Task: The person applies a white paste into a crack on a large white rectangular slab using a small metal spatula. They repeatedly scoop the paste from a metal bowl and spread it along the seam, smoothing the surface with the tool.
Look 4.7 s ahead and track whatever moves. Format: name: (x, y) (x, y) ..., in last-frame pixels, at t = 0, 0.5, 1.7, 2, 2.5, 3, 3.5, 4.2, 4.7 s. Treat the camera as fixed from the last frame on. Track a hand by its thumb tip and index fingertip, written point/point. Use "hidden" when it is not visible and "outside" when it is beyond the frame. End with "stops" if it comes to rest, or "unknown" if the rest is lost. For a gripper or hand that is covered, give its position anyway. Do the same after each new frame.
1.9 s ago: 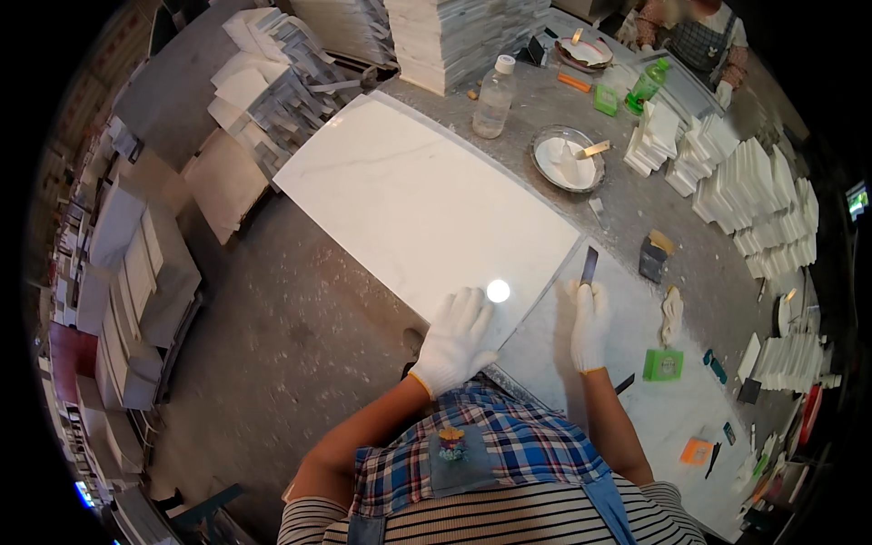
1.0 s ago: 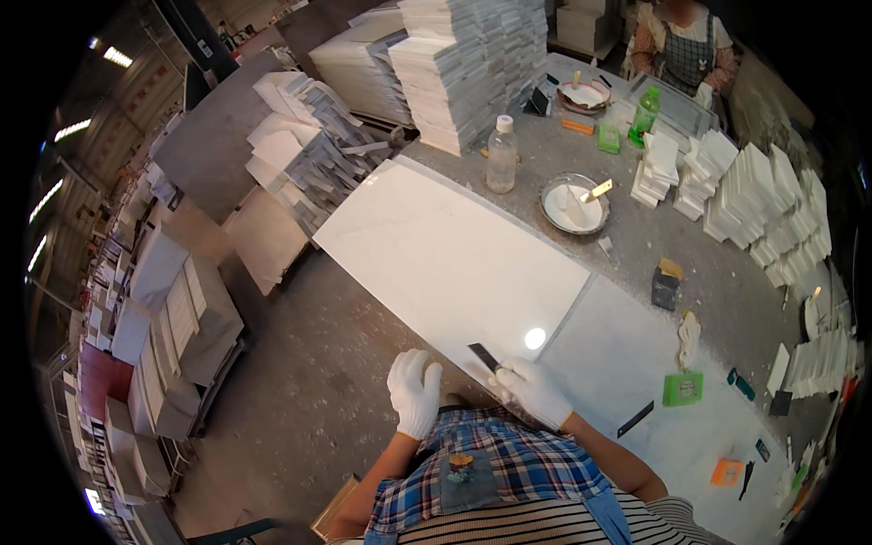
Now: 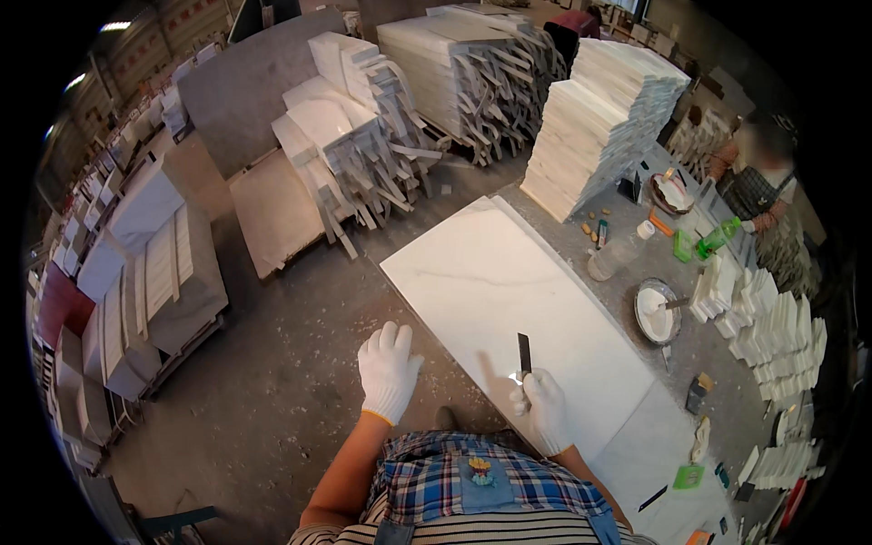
flat dark metal blade: (525, 356) (459, 349) (418, 262) stops
small white paste-coated spatula: (658, 316) (658, 316) (622, 297) (546, 270) (512, 255) (511, 254) (511, 259) (508, 264) (516, 261)
left hand: (429, 353)/(408, 351) (473, 362)/(482, 373) (423, 273)/(414, 271) stops
right hand: (529, 376)/(516, 380) (469, 377)/(458, 388) (613, 310)/(623, 302) (545, 283)/(551, 277) (523, 261)/(530, 262) (521, 262)/(527, 263) (521, 266)/(530, 269) stops

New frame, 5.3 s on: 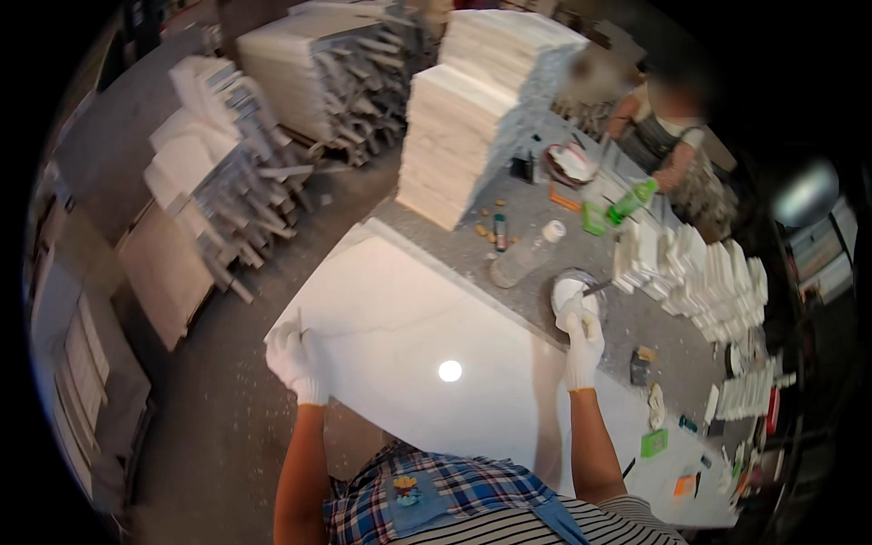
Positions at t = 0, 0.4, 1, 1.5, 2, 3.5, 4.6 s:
flat dark metal blade: (300, 322) (297, 324) (299, 322) (359, 332) (383, 354) (404, 383) (449, 355)
small white paste-coated spatula: (576, 301) (578, 286) stops
left hand: (305, 334)/(299, 334) (302, 334)/(296, 335) (303, 332)/(296, 334) (360, 336)/(379, 337) (388, 360)/(411, 367) (322, 346)/(345, 350) (328, 308)/(310, 293)
right hand: (572, 317)/(575, 310) (581, 298)/(587, 298) (577, 299)/(584, 285) (407, 376)/(399, 363) (404, 398)/(393, 395) (416, 400)/(411, 413) (454, 375)/(449, 376)

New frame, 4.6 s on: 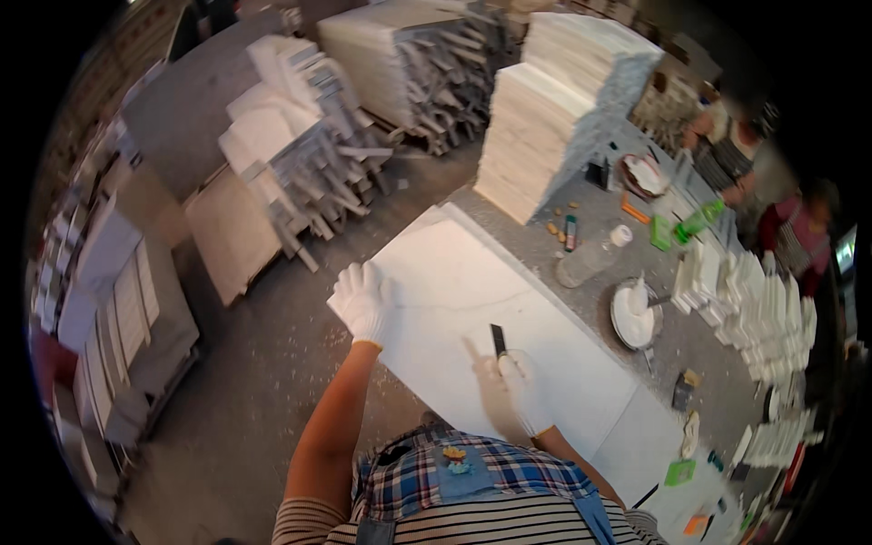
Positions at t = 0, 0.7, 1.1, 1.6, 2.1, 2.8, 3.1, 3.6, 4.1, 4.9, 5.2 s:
flat dark metal blade: (499, 342) (483, 264) (442, 232) (471, 258) (467, 267) (463, 276) (469, 269) (461, 271) (467, 276) (462, 294) (456, 280)
right hand: (501, 363)/(495, 364) (488, 280)/(488, 279) (445, 245)/(440, 252) (481, 271)/(483, 271) (474, 281)/(470, 263) (464, 291)/(466, 272) (474, 283)/(470, 267) (471, 280)/(463, 262) (475, 288)/(470, 271) (467, 306)/(466, 289) (466, 289)/(461, 276)

